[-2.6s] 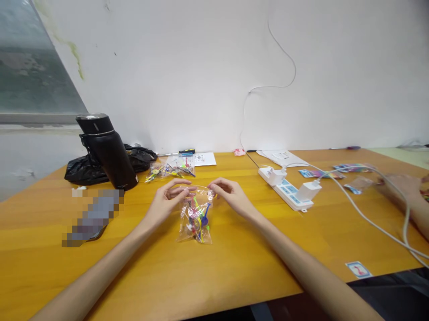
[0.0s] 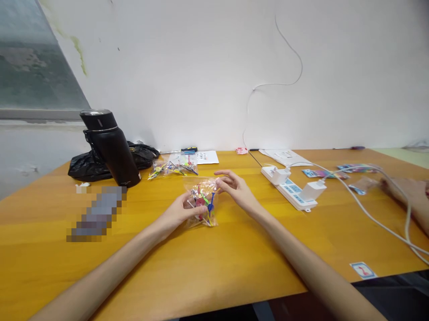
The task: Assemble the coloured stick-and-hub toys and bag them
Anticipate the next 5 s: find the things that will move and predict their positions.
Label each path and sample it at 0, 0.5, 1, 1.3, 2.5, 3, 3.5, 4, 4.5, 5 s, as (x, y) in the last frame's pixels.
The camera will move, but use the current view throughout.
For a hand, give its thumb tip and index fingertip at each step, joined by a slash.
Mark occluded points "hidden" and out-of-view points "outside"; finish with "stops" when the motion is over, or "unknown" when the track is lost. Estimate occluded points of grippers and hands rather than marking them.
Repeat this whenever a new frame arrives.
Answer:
clear bag of coloured toys: (202, 202) (196, 189) (225, 169) (231, 168) (232, 159) stops
clear plastic toy bag: (176, 167) (176, 167) (176, 167) (176, 167) (176, 167) (176, 167) (176, 167) (176, 167) (169, 168) (155, 167)
left hand: (208, 208)/(207, 195) (201, 196)/(197, 185) (196, 191)/(198, 193) (197, 192)/(198, 193) (199, 198)/(200, 198) (199, 202)/(203, 203) (173, 183)/(174, 174) (170, 180)/(172, 173) (167, 178)/(165, 170) (158, 172)/(143, 166)
right hand: (218, 182)/(215, 176) (200, 202)/(199, 192) (228, 176)/(226, 174) (234, 173)/(231, 173) (241, 160)/(240, 159) (220, 194)/(214, 193) stops

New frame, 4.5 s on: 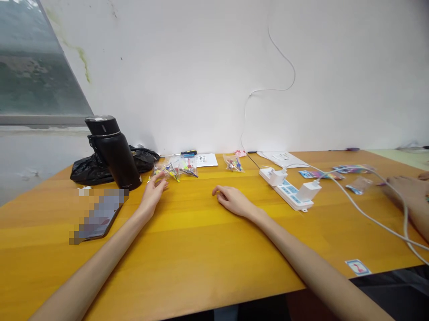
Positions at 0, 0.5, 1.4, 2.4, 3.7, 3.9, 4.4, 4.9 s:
clear plastic toy bag: (169, 170) (155, 170) (196, 186) (197, 188) (199, 191) stops
left hand: (167, 180)/(166, 173) (159, 175)/(144, 169) (182, 187)/(182, 176) (192, 192)/(192, 179) stops
right hand: (220, 196)/(214, 196) (220, 197)/(213, 196) (214, 187)/(215, 180) (220, 186)/(219, 186) (215, 193)/(211, 187) (213, 199)/(209, 193) (212, 202)/(207, 196) (212, 201)/(209, 192)

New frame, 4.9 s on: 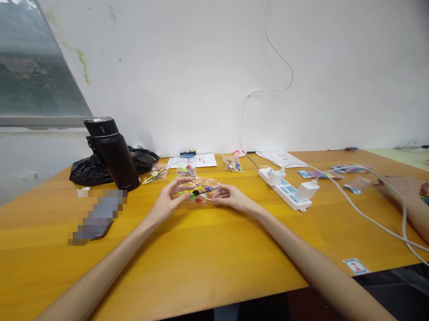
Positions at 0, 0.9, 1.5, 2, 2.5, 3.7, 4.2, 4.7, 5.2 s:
clear plastic toy bag: (199, 192) (193, 188) (181, 177) (192, 185) (199, 190) (201, 193) (188, 182) (170, 173) (169, 182)
blue toy stick: hidden (212, 181) (213, 189) stops
blue toy hub: (208, 189) (214, 182) (216, 190) stops
black toy stick: (199, 192) (195, 188) (194, 186) (193, 184) (201, 191) hidden (216, 183) (210, 189) (212, 192)
black toy hub: (196, 193) (191, 188) (190, 187) (188, 185) (198, 192) hidden (212, 183) (214, 189) (214, 191)
white stick-and-hub toy: hidden (209, 190) (211, 203) stops
red stick-and-hub toy: (198, 201) (197, 197) (184, 184) (195, 192) (205, 200) (204, 202) (214, 192) (217, 196) (219, 199)
green stick-and-hub toy: (192, 198) (190, 194) (176, 185) (188, 192) (196, 199) (198, 199) (207, 189) (211, 195) (211, 200)
yellow stick-and-hub toy: hidden (184, 190) (182, 188) (181, 187) (189, 193) hidden (202, 182) (204, 185) (205, 191)
left hand: (190, 193)/(193, 181) (183, 187)/(186, 178) (167, 180)/(167, 172) (180, 185)/(181, 176) (187, 192)/(192, 178) (195, 199)/(198, 180) (183, 188)/(184, 171) (162, 178)/(160, 165) (162, 184)/(159, 174)
right hand: (211, 201)/(208, 192) (221, 183)/(217, 181) (222, 188)/(219, 188) (223, 181)/(219, 182) (211, 194)/(204, 184) (209, 201)/(202, 189) (216, 188)/(212, 182) (218, 192)/(215, 188) (219, 191)/(215, 190)

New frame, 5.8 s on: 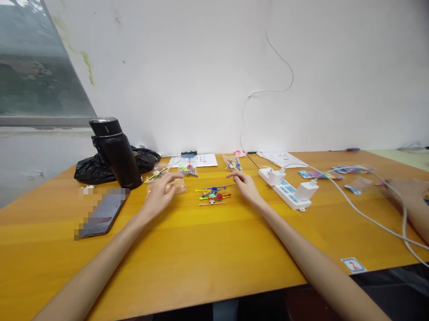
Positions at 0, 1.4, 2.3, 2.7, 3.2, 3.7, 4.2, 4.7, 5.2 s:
blue toy stick: (216, 188) (209, 188) (215, 180) (215, 177) (195, 192) (199, 200) (200, 199) (202, 195) (203, 197)
blue toy hub: (214, 189) (210, 189) (216, 179) (215, 178) (194, 190) (198, 199) stops
left hand: (174, 186)/(184, 179) (189, 198)/(194, 198) (207, 210)/(210, 191) (206, 214)/(214, 203) (198, 192)/(201, 189) (203, 202)/(203, 206) stops
right hand: (234, 177)/(228, 178) (216, 192)/(214, 194) (218, 185)/(220, 190) (217, 184)/(218, 188) (202, 202)/(204, 208) (204, 200)/(193, 190) (206, 205)/(196, 189) (205, 198)/(203, 202) (208, 195)/(205, 204)

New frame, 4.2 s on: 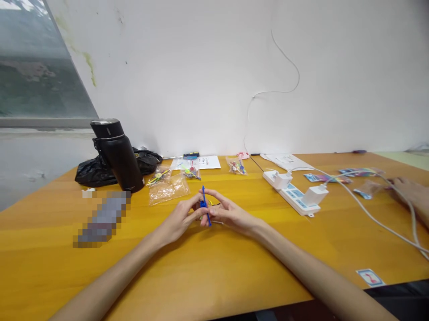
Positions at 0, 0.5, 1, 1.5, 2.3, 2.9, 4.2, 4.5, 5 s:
blue toy stick: (206, 206) (208, 202) (208, 202) (215, 200) (216, 183) (215, 181) (215, 185) stops
blue toy hub: (203, 204) (205, 207) (203, 207) hidden hidden (192, 205) (203, 208) (229, 179) (248, 184)
left hand: (208, 207)/(207, 214) (211, 211)/(210, 216) (208, 211)/(207, 214) (203, 199)/(200, 207) (196, 200)/(198, 195) (192, 207)/(197, 193) (204, 212)/(211, 199) (200, 199)/(203, 194) (199, 207)/(205, 205)
right hand: (211, 211)/(200, 193) (210, 204)/(208, 207) (213, 200)/(210, 210) (211, 199)/(208, 198) (228, 186)/(225, 182) (229, 190)/(222, 187) (205, 214)/(201, 207) (228, 183)/(227, 179) (246, 183)/(248, 181)

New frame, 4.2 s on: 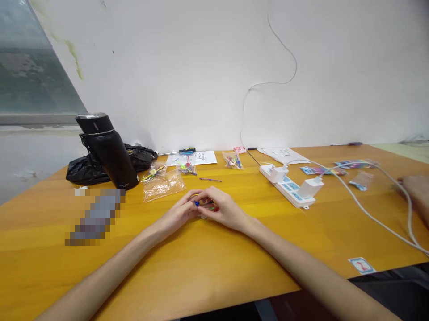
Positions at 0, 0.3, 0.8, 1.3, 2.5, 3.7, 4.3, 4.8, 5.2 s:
blue toy hub: (197, 203) (224, 174) (245, 179) stops
black toy stick: (211, 201) (211, 201) (211, 201) (210, 202) (199, 199) (205, 197) (204, 181) stops
black toy hub: (210, 202) (210, 202) (210, 202) (210, 202) (199, 202) hidden hidden (186, 195) (198, 195)
left hand: (199, 208)/(206, 195) (195, 195)/(198, 190) (194, 203)/(201, 200) (201, 201)/(201, 202) (203, 205)/(202, 208) (199, 198)/(196, 204) (192, 190)/(190, 197) (190, 199)/(194, 193) (200, 199)/(205, 195)
right hand: (200, 209)/(196, 203) (224, 178)/(222, 175) (242, 178)/(244, 176) (215, 190)/(212, 191) (203, 204)/(201, 202) (205, 198)/(203, 199) (217, 182)/(216, 185) (221, 187)/(218, 182) (206, 199)/(198, 189)

